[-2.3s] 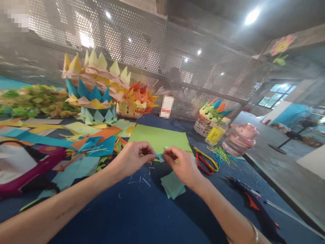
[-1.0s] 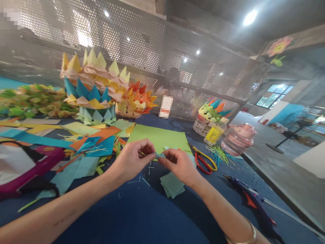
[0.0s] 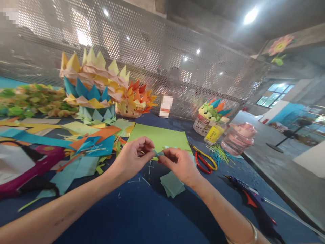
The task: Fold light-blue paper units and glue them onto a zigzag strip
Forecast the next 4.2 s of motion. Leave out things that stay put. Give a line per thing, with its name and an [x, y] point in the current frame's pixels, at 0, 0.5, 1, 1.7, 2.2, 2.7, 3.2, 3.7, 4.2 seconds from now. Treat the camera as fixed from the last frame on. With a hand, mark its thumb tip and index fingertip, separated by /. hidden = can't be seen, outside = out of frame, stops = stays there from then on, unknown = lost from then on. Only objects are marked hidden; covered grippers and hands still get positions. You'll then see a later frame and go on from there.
dark blue hot glue gun: [248, 192] [248, 192] [248, 192] [248, 192] [252, 195] [253, 198] [268, 197] [261, 187] [218, 179]
light-blue zigzag paper strip: [157, 155] [156, 157] [157, 159] [160, 157] [161, 161] [160, 159] [161, 159] [160, 158] [164, 162]
left hand: [155, 153]/[154, 150] [155, 156]/[157, 159] [155, 157]/[155, 159] [156, 155]/[161, 156] [159, 161]/[159, 160] [157, 157]/[158, 158] [158, 156]/[160, 159] [157, 155]/[158, 160] [159, 158]/[162, 165]
right hand: [159, 157]/[159, 160] [158, 162]/[159, 164] [159, 163]/[160, 167] [164, 163]/[164, 151] [264, 204]/[270, 218] [256, 208]/[268, 220] [276, 211]/[269, 204] [254, 193]/[251, 192] [209, 184]/[209, 185]

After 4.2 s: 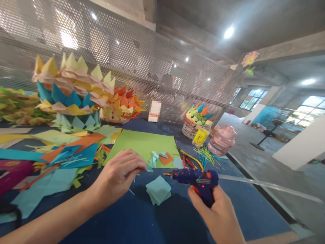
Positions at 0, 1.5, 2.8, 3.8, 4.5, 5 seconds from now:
dark blue hot glue gun: [198, 180] [182, 178] [237, 192] [234, 192] stops
light-blue zigzag paper strip: [148, 168] [149, 169] [144, 158] stops
folded light-blue paper unit: hidden hidden [153, 162] [153, 160] [151, 163] [149, 156]
left hand: [142, 164]/[146, 172] [142, 168]/[148, 173] [139, 157]/[141, 160] [137, 154]/[139, 157] stops
right hand: [192, 187]/[192, 187] [181, 185]/[182, 186] [237, 191]/[245, 190] [157, 156]/[156, 156] [157, 163]/[155, 163] [152, 158]/[154, 158]

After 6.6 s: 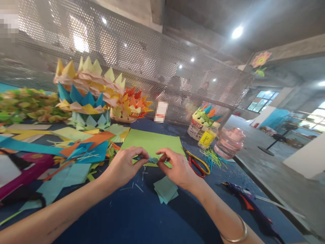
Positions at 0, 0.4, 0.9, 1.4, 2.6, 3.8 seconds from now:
right hand: [160, 163]/[156, 155] [157, 162]/[154, 163] [157, 164]/[156, 167] [155, 169]/[155, 168] [152, 170]/[153, 158] [155, 164]/[154, 164]

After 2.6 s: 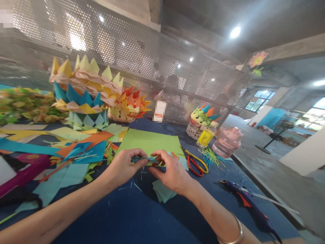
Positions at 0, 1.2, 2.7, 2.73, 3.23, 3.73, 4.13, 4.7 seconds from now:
dark blue hot glue gun: [241, 193] [241, 193] [241, 193] [241, 193] [241, 193] [248, 196] [260, 197] [227, 180]
light-blue zigzag paper strip: [149, 160] [145, 161] [151, 162] [151, 162] [151, 163] [152, 164] [152, 164] [154, 165]
left hand: [148, 159]/[147, 162] [148, 161]/[149, 153] [150, 162]/[152, 163] [149, 162]/[152, 163] [148, 163]/[149, 165] unknown
right hand: [151, 169]/[151, 157] [154, 163]/[152, 163] [154, 163]/[153, 166] [155, 163]/[153, 165] [234, 185]/[240, 198] [248, 207]/[249, 210] [254, 205]/[252, 208] [203, 187]/[200, 185]

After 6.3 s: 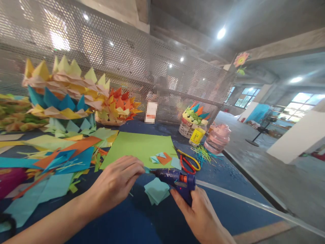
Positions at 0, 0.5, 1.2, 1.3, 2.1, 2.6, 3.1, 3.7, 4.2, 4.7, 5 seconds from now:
dark blue hot glue gun: [180, 181] [216, 181] [230, 183] stops
light-blue zigzag paper strip: [146, 169] [145, 166] [144, 165] [144, 166] [140, 166] [141, 169] [141, 170] [141, 172] [138, 173] [143, 173] [143, 170]
folded light-blue paper unit: [154, 160] [154, 160] [154, 160] [154, 160] [153, 156] [145, 168] [145, 170] [143, 172] [145, 173] hidden hidden
left hand: [141, 171]/[145, 174] [140, 167]/[142, 170] [139, 166]/[142, 170] [139, 166]/[141, 170] [138, 165]/[140, 167] [141, 168]/[139, 171] [139, 169]/[139, 173] [135, 172]/[138, 176] [141, 175]/[147, 165] [140, 171]/[138, 177] [142, 167]/[140, 173]
right hand: [174, 191]/[174, 186] [210, 188]/[210, 193] unknown

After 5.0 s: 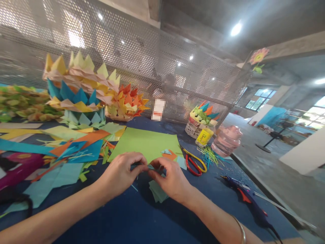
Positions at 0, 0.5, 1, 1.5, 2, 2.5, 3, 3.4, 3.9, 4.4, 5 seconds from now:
dark blue hot glue gun: [243, 190] [243, 190] [243, 190] [243, 190] [252, 198] [239, 183] [196, 174] [189, 176] [188, 176] [190, 177] [193, 180]
left hand: [148, 163]/[146, 169] [146, 162]/[143, 159] [146, 161]/[148, 163] [145, 163]/[146, 166] [145, 162]/[146, 166] [145, 162]/[146, 167] [148, 167]/[150, 171] [150, 171]/[153, 175] stops
right hand: [150, 172]/[150, 170] [154, 168]/[154, 161] [173, 173]/[171, 167] [251, 197]/[260, 212] [251, 205]/[256, 215] [229, 191]/[224, 190] [188, 181]/[193, 185] [186, 181]/[188, 181] [187, 183]/[187, 184] [191, 184]/[188, 185] [194, 186]/[191, 187]

